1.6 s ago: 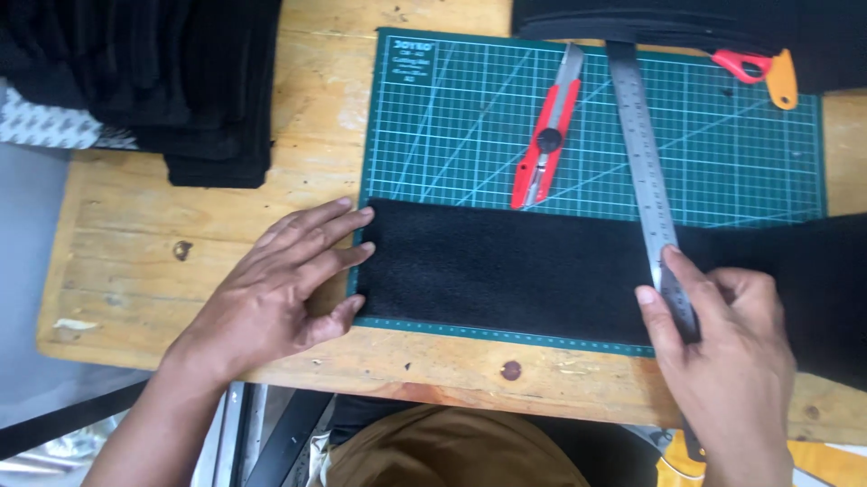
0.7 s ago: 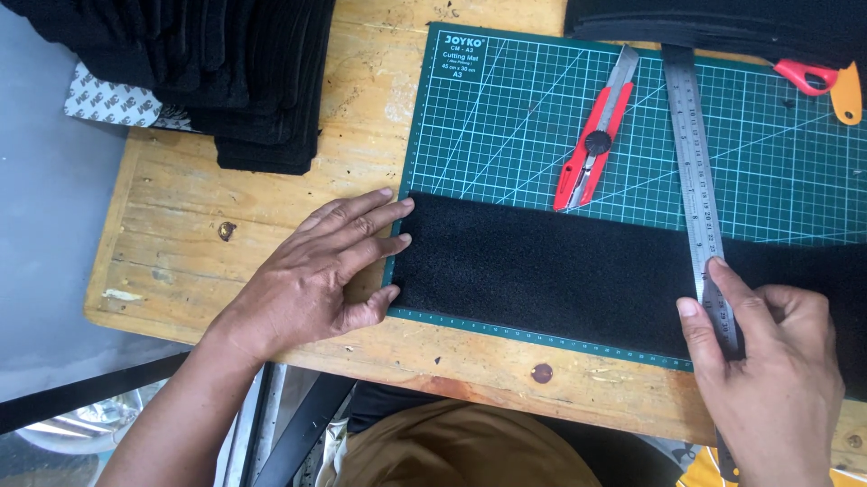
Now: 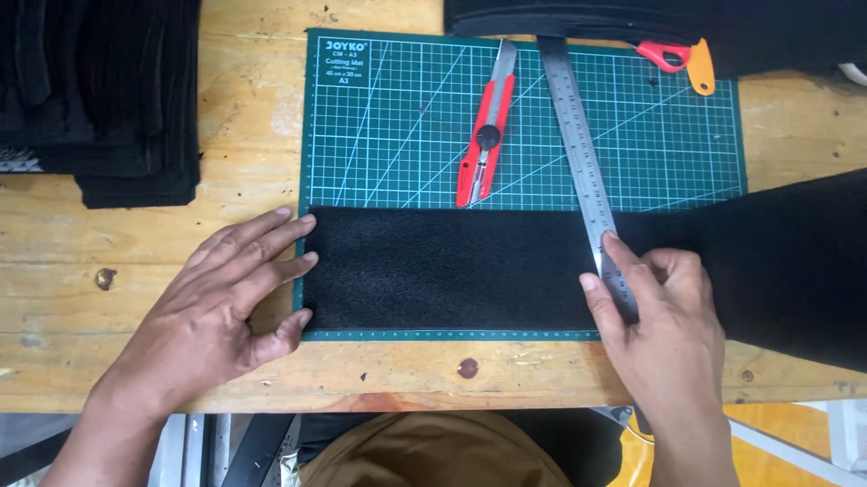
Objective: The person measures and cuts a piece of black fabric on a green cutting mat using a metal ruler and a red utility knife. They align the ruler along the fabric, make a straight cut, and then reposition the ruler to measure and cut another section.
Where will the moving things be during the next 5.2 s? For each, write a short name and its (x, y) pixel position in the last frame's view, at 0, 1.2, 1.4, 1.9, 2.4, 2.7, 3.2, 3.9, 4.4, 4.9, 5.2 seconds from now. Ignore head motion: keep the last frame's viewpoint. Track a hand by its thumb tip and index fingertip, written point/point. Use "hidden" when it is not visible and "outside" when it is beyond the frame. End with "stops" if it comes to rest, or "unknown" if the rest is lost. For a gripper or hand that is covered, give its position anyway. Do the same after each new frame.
metal ruler: (599, 230) (603, 235) (606, 227) (621, 210) (617, 210) (618, 209) (609, 211) (595, 226) stops
left hand: (312, 322)/(316, 264) (307, 323)/(310, 261) (289, 317)/(309, 264) (284, 296)/(314, 259) (313, 326)/(315, 266) (312, 320)/(312, 271) stops
right hand: (590, 287)/(607, 242) (593, 288)/(611, 245) (598, 283)/(619, 240) (612, 279)/(632, 235) (609, 279)/(629, 234) (611, 278)/(629, 235) (606, 275)/(623, 235) (584, 287)/(601, 243) stops

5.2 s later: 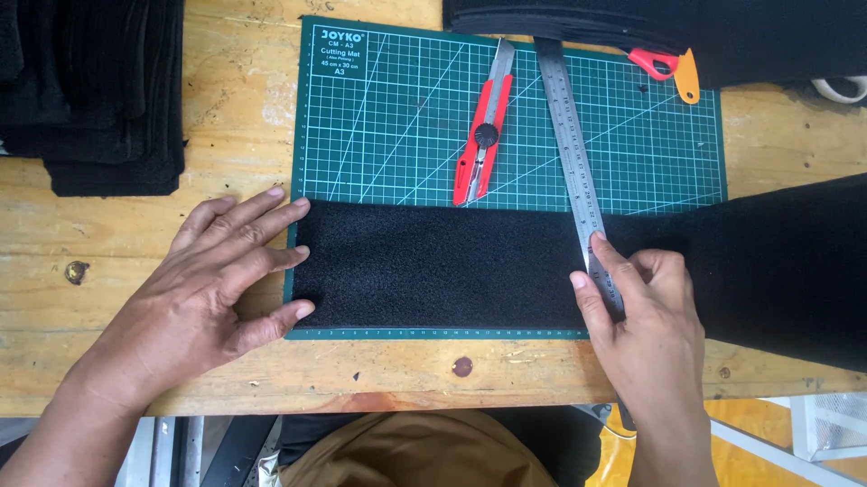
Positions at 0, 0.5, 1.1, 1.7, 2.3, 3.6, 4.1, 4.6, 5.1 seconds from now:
left hand: (307, 318)/(306, 266) (307, 318)/(306, 265) (305, 320)/(306, 265) (300, 318)/(308, 262) (301, 317)/(302, 260) (304, 314)/(309, 259) (305, 312)/(313, 260) (314, 300)/(314, 256) (495, 313)/(512, 254)

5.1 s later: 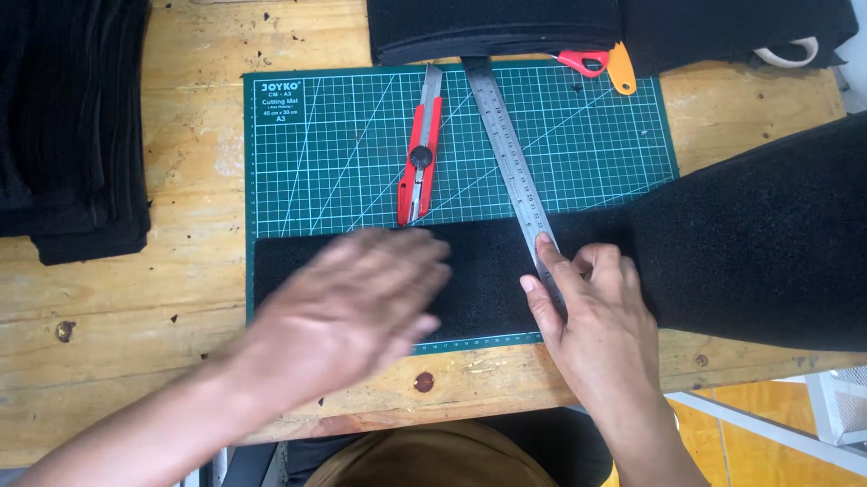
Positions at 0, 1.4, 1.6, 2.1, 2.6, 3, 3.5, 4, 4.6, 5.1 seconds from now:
metal ruler: (536, 233) (539, 243) (539, 242) (537, 245) (525, 253) (517, 255) (502, 256) stops
left hand: (429, 329)/(442, 269) (502, 316)/(512, 268) (500, 315)/(511, 267) (500, 314)/(512, 266) (500, 316)/(509, 270) (498, 316)/(507, 264) (495, 315)/(504, 258) (507, 328)/(504, 258) stops
right hand: (528, 288)/(539, 241) (539, 288)/(548, 249) (542, 300)/(553, 263) (553, 363)/(564, 310) (530, 387)/(546, 333) (518, 391)/(536, 335) (503, 394)/(519, 338) stops

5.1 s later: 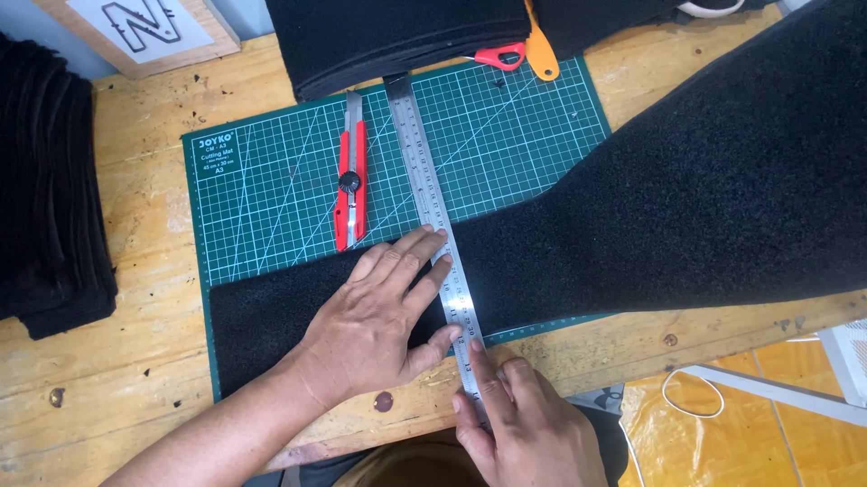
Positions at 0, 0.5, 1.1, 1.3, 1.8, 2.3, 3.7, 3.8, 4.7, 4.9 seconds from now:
right hand: (460, 399)/(473, 342) (457, 400)/(472, 343) (455, 420)/(484, 361) (455, 421)/(484, 361) (453, 420)/(483, 362) (455, 421)/(483, 359) (451, 419)/(484, 358) (452, 419)/(484, 359) (335, 219)/(378, 183) (318, 195)/(366, 132)

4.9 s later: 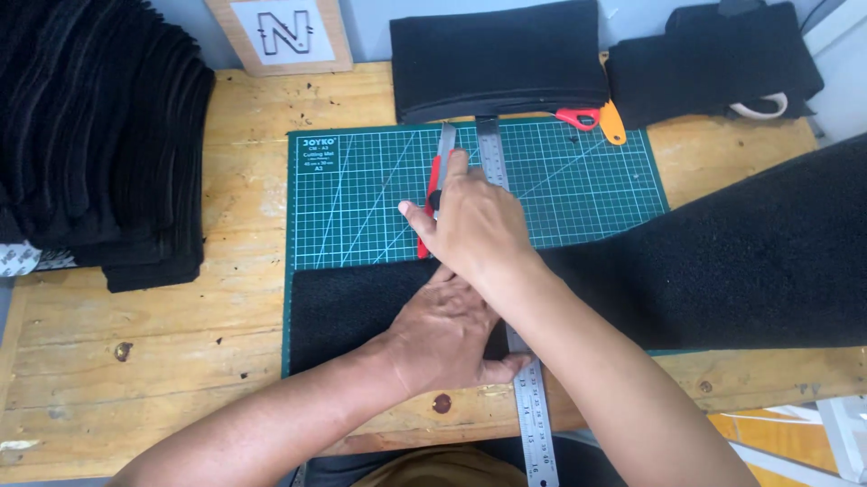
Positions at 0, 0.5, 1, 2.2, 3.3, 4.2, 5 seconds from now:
red utility knife: (436, 192) (467, 183) (581, 321) (540, 308) (535, 313) (544, 362) (552, 416)
right hand: (413, 210)/(462, 163) (447, 208)/(461, 193) (567, 346)/(588, 295) (528, 356)/(548, 292) (525, 371)/(543, 303) (538, 426)/(552, 360) (557, 480)/(559, 424)

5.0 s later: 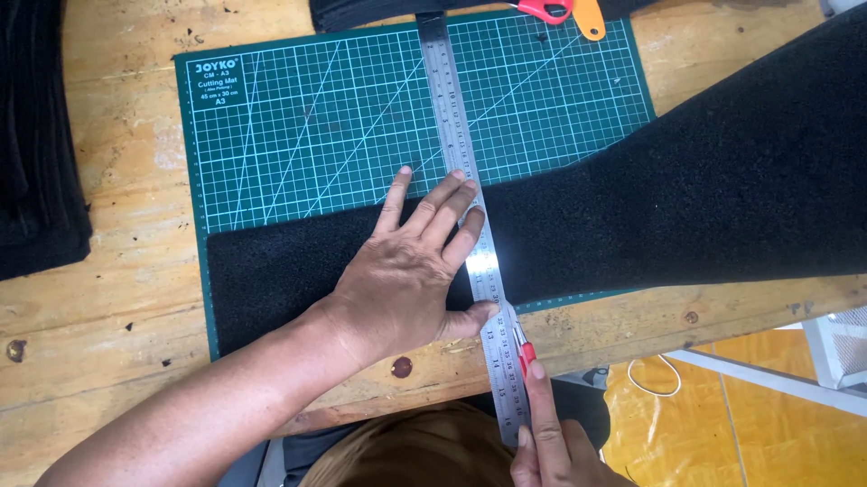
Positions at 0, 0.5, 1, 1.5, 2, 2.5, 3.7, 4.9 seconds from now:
red utility knife: (528, 363) (543, 319) (508, 245) (505, 252) (511, 292) (524, 342) (574, 356) (502, 247)
right hand: (535, 427)/(535, 373) (537, 390)/(557, 310) (501, 311)/(519, 229) (498, 318)/(513, 240) (509, 359)/(519, 282) (527, 407)/(531, 343) (559, 412)/(595, 330) (500, 307)/(513, 230)

